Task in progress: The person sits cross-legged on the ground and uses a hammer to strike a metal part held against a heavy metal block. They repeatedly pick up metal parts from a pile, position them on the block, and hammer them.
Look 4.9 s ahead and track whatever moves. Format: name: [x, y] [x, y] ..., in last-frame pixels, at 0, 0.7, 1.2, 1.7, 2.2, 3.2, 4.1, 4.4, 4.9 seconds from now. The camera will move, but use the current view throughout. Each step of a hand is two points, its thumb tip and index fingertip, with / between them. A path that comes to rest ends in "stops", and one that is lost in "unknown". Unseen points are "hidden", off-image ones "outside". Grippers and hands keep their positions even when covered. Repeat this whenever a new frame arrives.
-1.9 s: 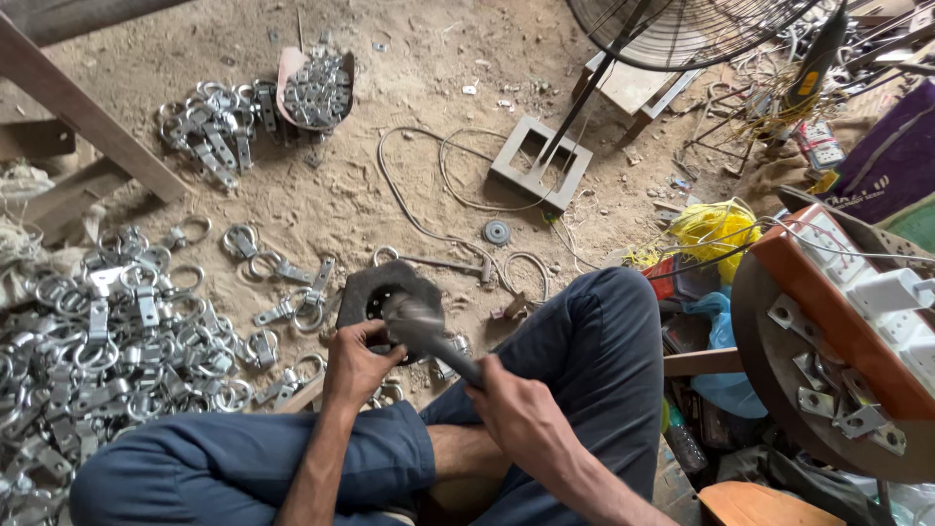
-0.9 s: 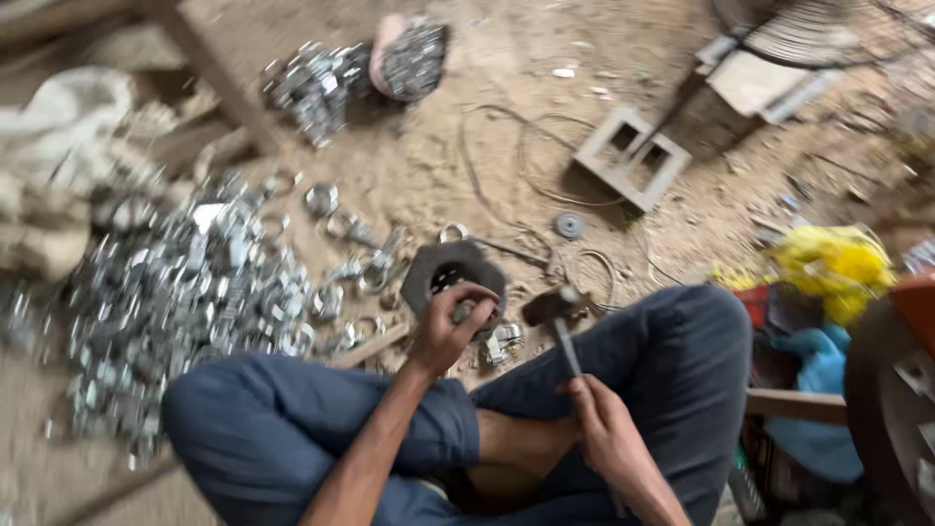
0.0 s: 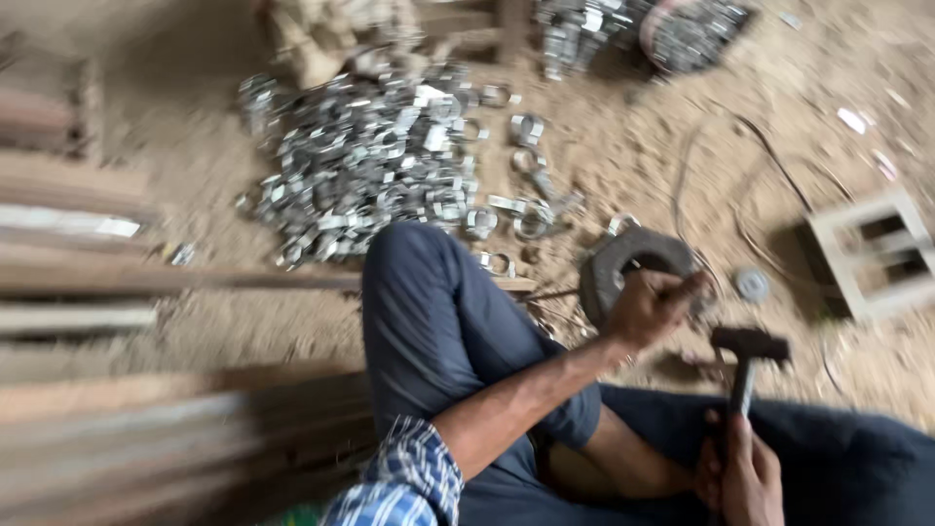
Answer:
hammer with dark metal head: [742, 392] [697, 392] [727, 405] [738, 405] [742, 412] [748, 408] [705, 375] [721, 380] [707, 366]
steel punch: hidden hidden hidden [531, 503] [503, 520] stops
metal ring latch: hidden [622, 323] [622, 323] [622, 323] [627, 323] [628, 309] [659, 307] [651, 311] [653, 312]
left hand: [690, 279]/[663, 316] [644, 255]/[672, 276] [635, 402]/[619, 430] outside/[587, 519] [660, 354]/[657, 330] [658, 335]/[664, 310] stops
right hand: [742, 418]/[705, 416] [700, 427]/[665, 417] [732, 430]/[690, 420] [741, 429]/[699, 423] [744, 436]/[700, 426] [748, 431]/[708, 425] [700, 411]/[708, 415] [711, 421]/[718, 432] [699, 408]/[709, 408]

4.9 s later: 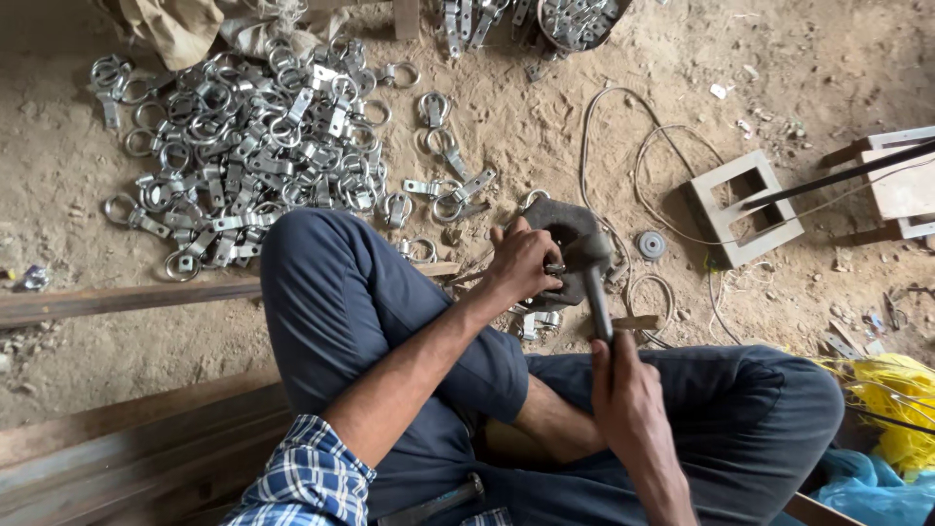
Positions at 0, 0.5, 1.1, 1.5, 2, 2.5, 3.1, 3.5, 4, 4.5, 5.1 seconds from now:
hammer with dark metal head: [600, 307] [597, 310] [606, 304] [584, 307] [577, 304] [595, 317] [591, 310] [680, 296] [633, 299] [633, 351] [643, 309]
metal ring latch: [554, 269] [550, 270] [544, 273] [541, 274] [542, 273] [547, 277] [542, 275] [542, 279] [541, 280] [543, 255] [545, 198]
left hand: [559, 288]/[558, 268] [553, 290]/[559, 258] [534, 297]/[549, 225] [531, 300]/[550, 223] [530, 298]/[535, 231] [534, 302]/[534, 241] [533, 304]/[533, 242] [529, 305]/[532, 247] [528, 310]/[523, 220] [556, 262]/[556, 250] [544, 236]/[551, 192]
right hand: [597, 347]/[606, 346] [598, 346]/[603, 349] [603, 343]/[602, 349] [580, 337]/[579, 348] [579, 341]/[590, 331] [589, 343]/[595, 339] [594, 351]/[607, 348] [629, 348]/[628, 347] [604, 352]/[612, 343] [634, 380]/[613, 388] [648, 337]/[635, 349]

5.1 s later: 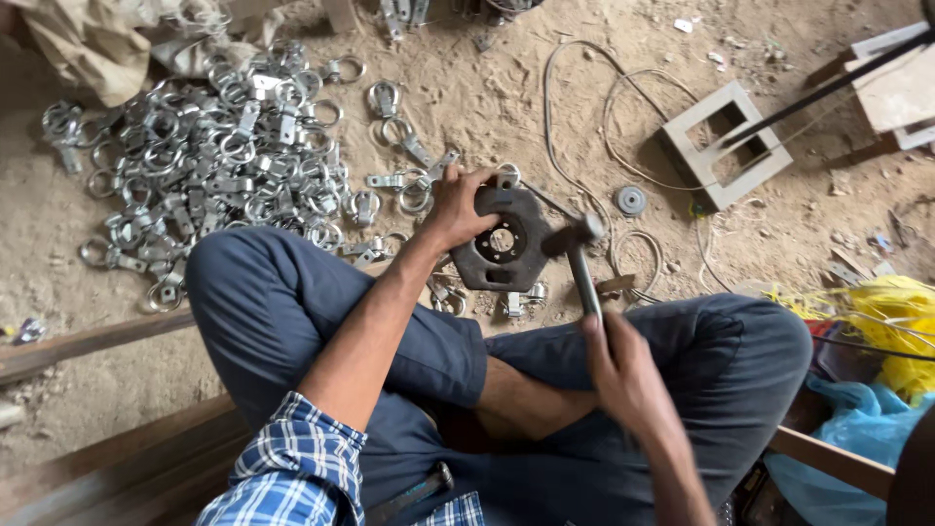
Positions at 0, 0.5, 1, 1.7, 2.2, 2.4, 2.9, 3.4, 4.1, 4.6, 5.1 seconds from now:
hammer with dark metal head: [586, 286] [572, 160] [577, 159] [585, 134] [619, 86] [564, 179] [586, 155] [608, 120] [565, 203] [567, 198] [557, 193]
metal ring latch: [492, 183] [504, 187] [507, 193] [503, 197] [510, 190] [513, 193] [513, 202] [517, 204] [517, 202] [519, 198] [518, 207]
left hand: [497, 222]/[496, 176] [498, 224]/[504, 184] [499, 225]/[502, 188] [495, 224]/[502, 193] [499, 224]/[505, 185] [507, 222]/[509, 198] [508, 226]/[509, 191] [507, 229]/[508, 196] [505, 231]/[505, 194] [514, 222]/[509, 182] [510, 227]/[506, 194]
right hand: [591, 315]/[585, 327] [579, 183]/[594, 205] [583, 194]/[592, 213] [607, 163]/[605, 194] [626, 130]/[619, 152] [582, 201]/[581, 220] [607, 176]/[601, 189] [616, 156]/[611, 181] [596, 213]/[591, 219] [595, 197]/[593, 224] [602, 168]/[596, 187]

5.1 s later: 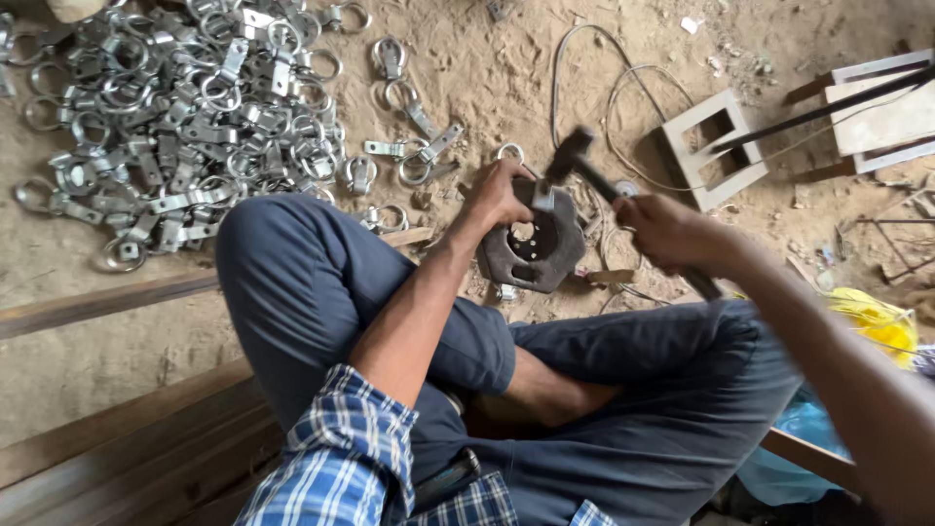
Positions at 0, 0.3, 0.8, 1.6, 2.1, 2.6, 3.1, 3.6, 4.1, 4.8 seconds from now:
hammer with dark metal head: [605, 188] [720, 68] [683, 170] [625, 259] [621, 255] [616, 252] [589, 252] [564, 281] [574, 305] [574, 305]
metal ring latch: [541, 194] [544, 194] [544, 186] [514, 160] [477, 203] [477, 201] [485, 181] [536, 213] [568, 246] [580, 254]
left hand: [530, 214]/[528, 179] [528, 215]/[526, 180] [534, 218]/[531, 180] [517, 139]/[522, 150] [459, 174]/[475, 210] [495, 205]/[484, 198] [490, 180]/[479, 163] [538, 213]/[543, 196] [561, 258]/[567, 242] [581, 264]/[585, 249]
right hand: [660, 168]/[648, 186] [726, 90]/[714, 132] [685, 192]/[668, 218] [599, 273]/[598, 274] [598, 288]/[598, 264] [594, 278]/[591, 257] [584, 285]/[595, 255] [554, 308]/[584, 250] [555, 303]/[593, 235] [554, 303]/[604, 232]

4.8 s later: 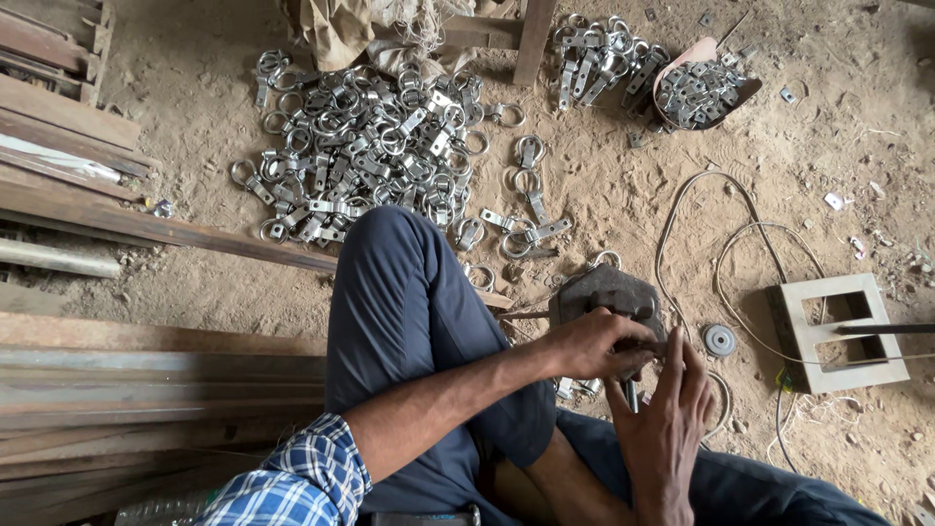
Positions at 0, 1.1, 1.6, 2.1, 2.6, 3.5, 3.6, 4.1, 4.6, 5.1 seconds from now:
hammer with dark metal head: [627, 386] [627, 386] [627, 386] [627, 386] [627, 386] [627, 386] [627, 386] [627, 386] [652, 352] [700, 359]
metal ring latch: [650, 351] [664, 364] [667, 363] [666, 362] [696, 365] [682, 358] [676, 357] [630, 291] [574, 266] [569, 270]
left hand: [648, 361]/[657, 352] [660, 350]/[641, 366] [655, 335]/[612, 368] [656, 359]/[640, 365] [630, 313]/[645, 302] [652, 347]/[666, 334] [658, 355]/[666, 343] [642, 303]/[649, 304] [584, 260]/[584, 264] [576, 265]/[568, 262]
right hand: [609, 387]/[681, 334] [687, 371]/[654, 389] [712, 376]/[661, 406] [676, 368]/[645, 392] [684, 365]/[681, 352] [676, 363]/[661, 359] [671, 364]/[656, 362] [633, 364]/[673, 340] [614, 367]/[631, 341] [634, 376]/[660, 338]

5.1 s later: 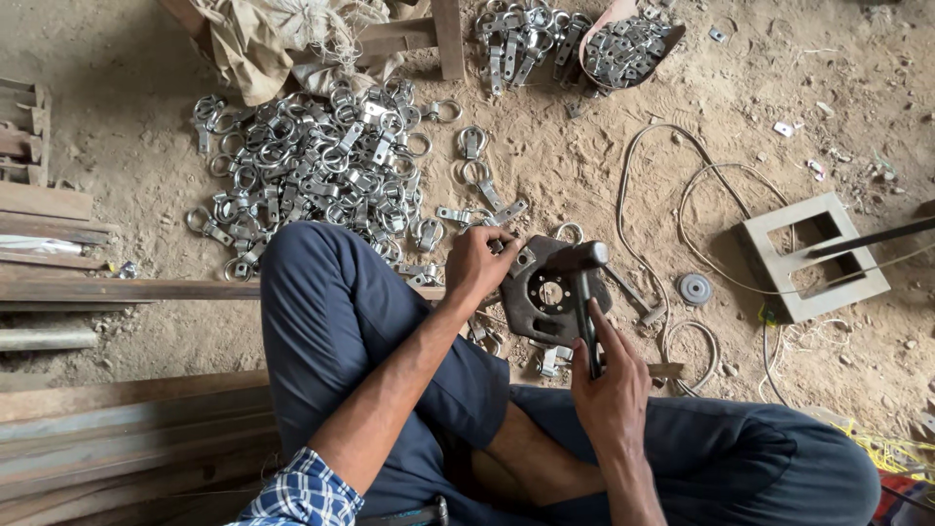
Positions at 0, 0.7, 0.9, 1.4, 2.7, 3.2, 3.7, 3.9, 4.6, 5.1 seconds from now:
hammer with dark metal head: [586, 316] [499, 272] [479, 274] [495, 300] [554, 295] [549, 291] [543, 282] [543, 281] [535, 281] [534, 276]
metal ring latch: [514, 251] [460, 220] [470, 224] [517, 259] [552, 247] stops
left hand: [519, 245]/[512, 244] [478, 208]/[483, 211] [486, 216]/[489, 216] [524, 278]/[517, 253] [542, 240]/[543, 228] [551, 248]/[533, 222] [547, 243]/[532, 245] [542, 247]/[529, 244] [549, 245]/[528, 241] [549, 249]/[512, 236]
right hand: [579, 341]/[596, 299] [550, 321]/[544, 282] [543, 324]/[536, 274] [548, 323]/[545, 275] [588, 318]/[609, 274] [588, 318]/[605, 277] [583, 316]/[597, 277] stops

